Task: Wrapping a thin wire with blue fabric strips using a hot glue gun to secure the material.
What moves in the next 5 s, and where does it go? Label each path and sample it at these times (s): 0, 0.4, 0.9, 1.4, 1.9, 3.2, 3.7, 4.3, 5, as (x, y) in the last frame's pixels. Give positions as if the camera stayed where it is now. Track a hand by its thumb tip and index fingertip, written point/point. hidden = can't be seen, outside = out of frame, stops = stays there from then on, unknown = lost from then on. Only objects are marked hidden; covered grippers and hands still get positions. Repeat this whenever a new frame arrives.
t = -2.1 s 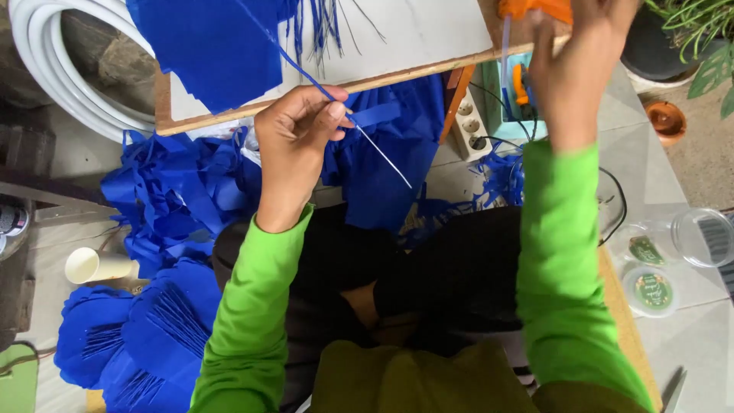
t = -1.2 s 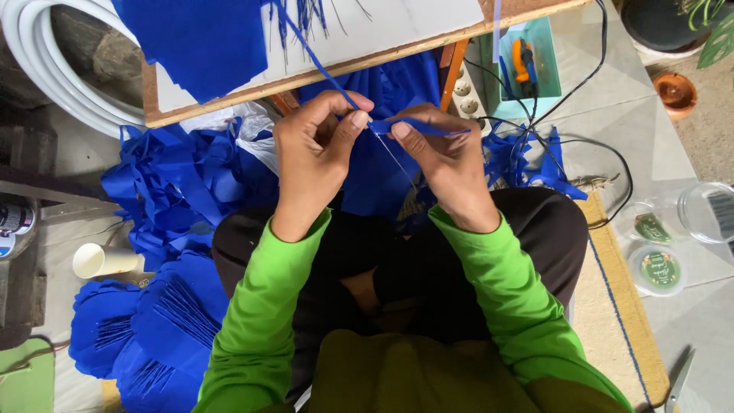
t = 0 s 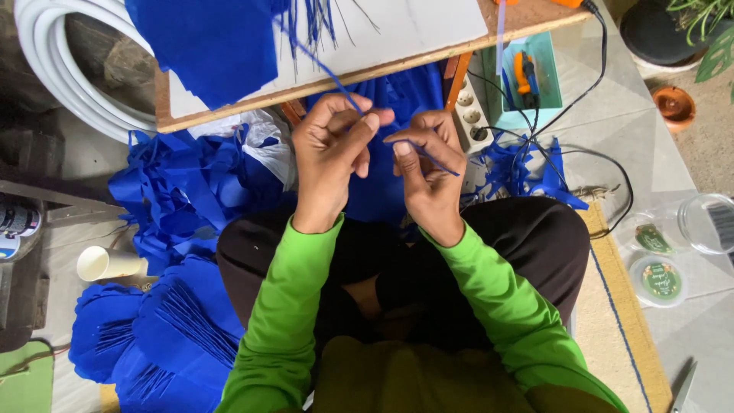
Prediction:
thin wire wrapped in blue fabric: (333, 78) (333, 81) (337, 80) (340, 83) (335, 87) (362, 77) (343, 83) (335, 85) (361, 80)
blue fabric strip: (424, 155) (438, 132) (438, 134) (436, 138) (433, 127) (409, 169) (444, 127) (435, 135) (430, 154)
left hand: (376, 117)/(371, 108) (387, 129)/(387, 112) (378, 118)/(373, 109) (376, 116)/(370, 116) (379, 125)/(382, 115) (390, 110)/(384, 105) (385, 113)/(389, 118) (382, 112)/(376, 127) (379, 106)/(382, 111)
right hand: (405, 136)/(389, 136) (409, 128)/(396, 138) (408, 125)/(392, 127) (406, 128)/(389, 127) (409, 133)/(394, 128) (419, 136)/(407, 129) (415, 129)/(402, 152) (409, 132)/(397, 146) (406, 129)/(405, 125)

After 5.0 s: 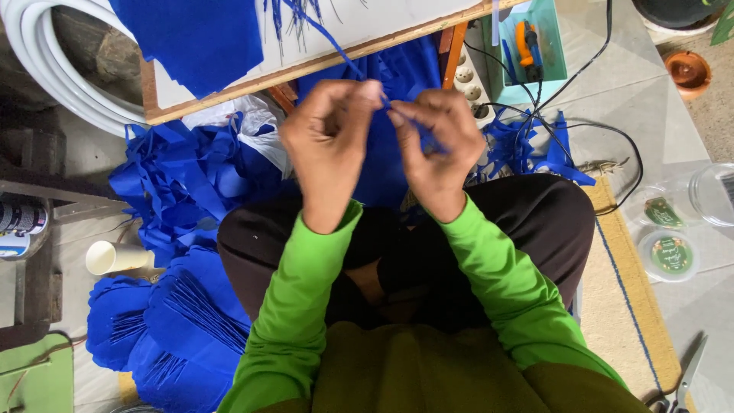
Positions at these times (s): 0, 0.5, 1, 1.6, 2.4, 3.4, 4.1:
thin wire wrapped in blue fabric: (344, 57) (354, 60) (349, 59) (337, 62) (327, 67) (321, 70) (338, 73)
blue fabric strip: (422, 133) (429, 106) (424, 104) (399, 131) (410, 124) (402, 98) (407, 107)
left hand: (365, 84)/(369, 90) (384, 101)/(386, 101) (373, 96)/(372, 104) (364, 95)/(363, 93) (372, 98)/(370, 94) (347, 87)/(355, 92) (369, 101)/(369, 94)
right hand: (396, 108)/(394, 104) (394, 109)/(388, 113) (396, 105)/(392, 129) (375, 114)/(376, 103) (380, 109)/(381, 98) (379, 110)/(410, 138) (380, 106)/(378, 107)

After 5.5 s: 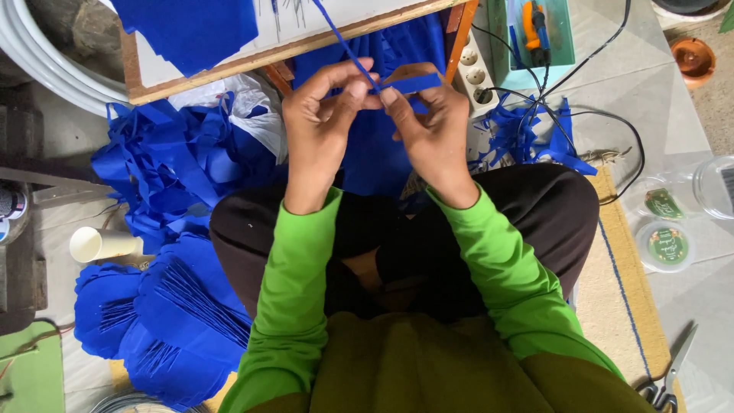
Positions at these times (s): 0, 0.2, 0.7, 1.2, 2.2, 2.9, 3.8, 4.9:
thin wire wrapped in blue fabric: (349, 52) (334, 57) (323, 52) (329, 53) (327, 50) (203, 19) (208, 3) (208, 30)
blue fabric strip: (411, 85) (403, 85) (400, 88) (401, 86) (406, 95) (329, 54) (329, 4) (333, 16)
orange hot glue gun: hidden hidden hidden hidden hidden outside outside (451, 88)
left hand: (365, 82)/(372, 76) (368, 82)/(367, 88) (357, 74)/(359, 83) (358, 74)/(360, 85) (363, 82)/(365, 84) (291, 54)/(286, 70) (281, 20)/(284, 27) (281, 44)/(284, 61)
right hand: (383, 88)/(381, 93) (380, 93)/(378, 111) (383, 91)/(377, 96) (383, 91)/(375, 94) (377, 97)/(379, 104) outside (618, 40)/outside (423, 130)/(437, 119)

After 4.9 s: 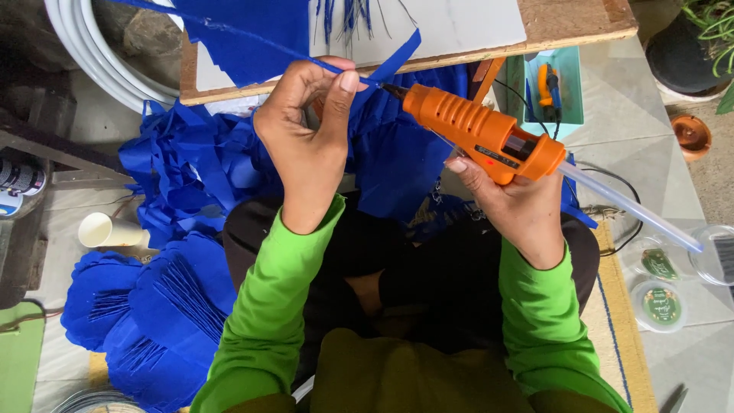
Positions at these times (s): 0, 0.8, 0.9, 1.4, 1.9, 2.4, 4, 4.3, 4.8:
thin wire wrapped in blue fabric: (292, 54) (287, 53) (287, 53) (284, 54) (286, 53) (300, 51) (287, 64) (279, 48) (199, 63)
blue fabric strip: (397, 57) (393, 57) (394, 58) (390, 57) (388, 58) (395, 66) (364, 77) (356, 50) (267, 56)
orange hot glue gun: (482, 130) (480, 130) (480, 130) (478, 129) (523, 117) (474, 134) hidden hidden hidden
left hand: (351, 74)/(348, 87) (349, 73)/(347, 87) (348, 73)/(346, 85) (344, 73)/(346, 83) (341, 71)/(339, 94) (354, 72)/(350, 93) (323, 78)/(321, 94) (306, 59)/(295, 73) (233, 73)/(240, 90)
right hand: (452, 162)/(464, 154) (451, 165)/(466, 145) (451, 164)/(466, 151) (452, 165)/(467, 142) (487, 150)/(498, 127) (474, 147)/(489, 152) unknown

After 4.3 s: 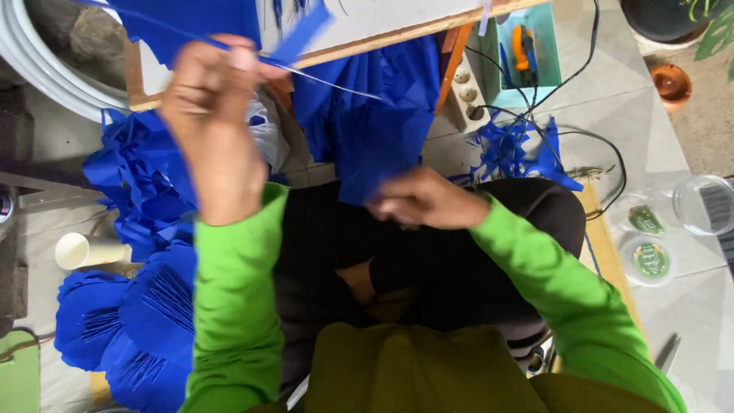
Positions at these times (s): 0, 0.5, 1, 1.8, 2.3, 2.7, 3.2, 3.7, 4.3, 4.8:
thin wire wrapped in blue fabric: (212, 42) (131, 68) (300, 69) (322, 74) (325, 80) (327, 96) (319, 99) (314, 95) (311, 94) (317, 106)
blue fabric strip: (300, 36) (209, 51) (385, 99) (388, 124) (394, 126) (415, 127) (409, 133) (397, 149) (400, 132) (414, 125)
left hand: (246, 51)/(237, 68) (174, 74)/(184, 92) (339, 94)/(341, 100) (359, 112)/(356, 114) (370, 112)/(370, 114) (391, 122)/(389, 127) (370, 119)/(365, 128) (363, 118)/(362, 132) (360, 113)/(358, 125) (379, 127)/(384, 128)
right hand: (395, 209)/(385, 199) (589, 240)/(599, 212) (461, 123)/(454, 89) (401, 116)/(396, 118) (412, 118)/(401, 120) (432, 119)/(414, 124) (412, 126)/(397, 133) (397, 138)/(385, 143) (386, 130)/(379, 118) (410, 121)/(389, 132)

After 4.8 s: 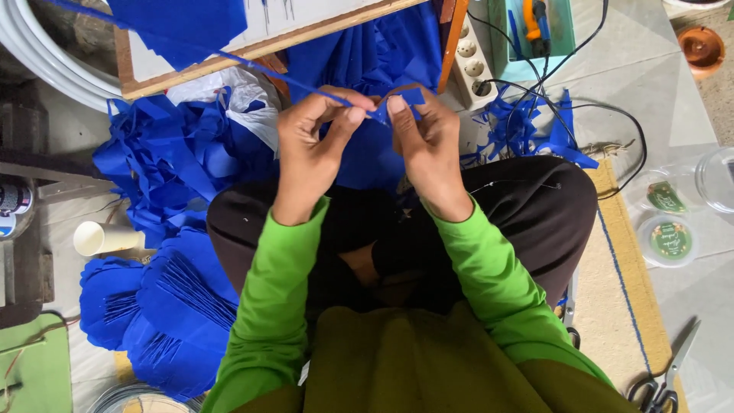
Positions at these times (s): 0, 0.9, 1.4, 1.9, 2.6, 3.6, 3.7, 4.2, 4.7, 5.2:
thin wire wrapped in blue fabric: (296, 83) (285, 76) (304, 66) (301, 63) (301, 57) (329, 66) (327, 67) (318, 67) (340, 58) (323, 69)
blue fabric strip: (404, 100) (378, 112) (390, 107) (393, 100) (390, 106) (396, 98) (396, 99) (386, 107) (395, 106) (372, 105)
left hand: (363, 103)/(369, 104) (343, 97)/(342, 106) (355, 90)/(352, 77) (358, 95)/(360, 95) (348, 79)/(344, 89) (355, 77)/(347, 89) (352, 78)/(345, 92) (344, 75)/(338, 91) (362, 80)/(354, 82) (349, 85)/(344, 100)
right hand: (399, 96)/(378, 109) (376, 105)/(358, 105) (380, 106)/(367, 106) (386, 105)/(371, 109) (378, 103)/(373, 102) (386, 96)/(377, 92) (385, 97)/(376, 95) (375, 102)/(368, 99) (380, 99)/(380, 96) (382, 101)/(369, 98)

